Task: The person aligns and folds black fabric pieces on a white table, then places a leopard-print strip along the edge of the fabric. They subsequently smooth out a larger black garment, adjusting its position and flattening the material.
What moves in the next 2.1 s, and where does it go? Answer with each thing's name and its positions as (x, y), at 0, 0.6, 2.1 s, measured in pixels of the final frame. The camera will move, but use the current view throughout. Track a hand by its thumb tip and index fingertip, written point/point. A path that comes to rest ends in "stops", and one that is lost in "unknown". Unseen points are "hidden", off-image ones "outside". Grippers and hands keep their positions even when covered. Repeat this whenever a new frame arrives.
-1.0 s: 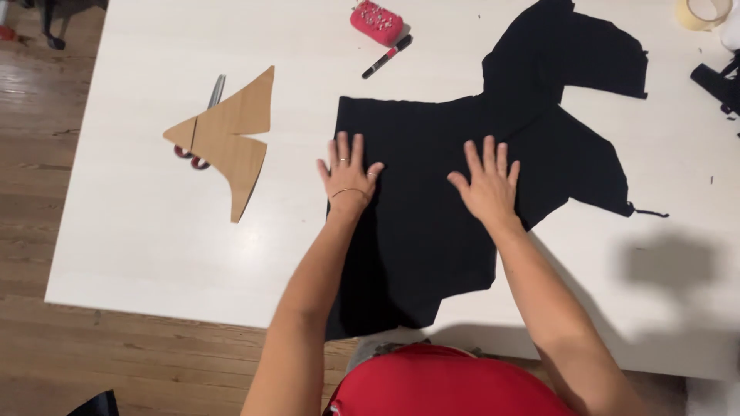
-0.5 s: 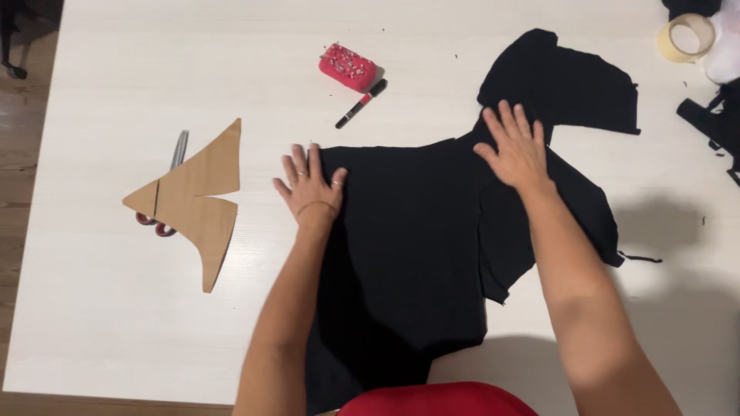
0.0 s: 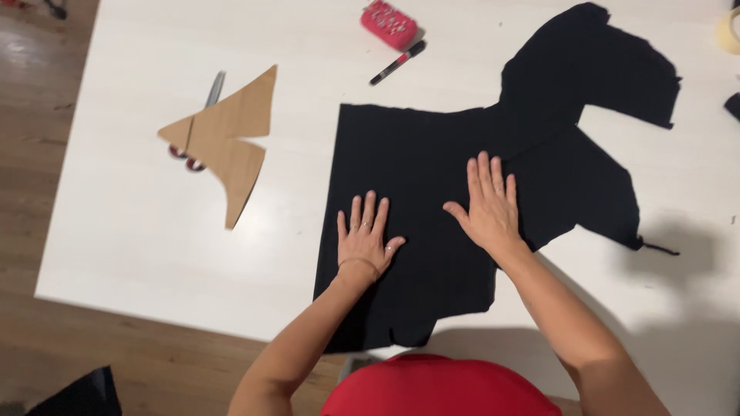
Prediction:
large black fabric piece: (465, 185) (462, 208) (464, 221)
left hand: (407, 238)/(387, 198) (389, 293)/(368, 250) (327, 289)/(308, 261)
right hand: (448, 201)/(475, 156) (413, 292)/(434, 249) (432, 314)/(456, 275)

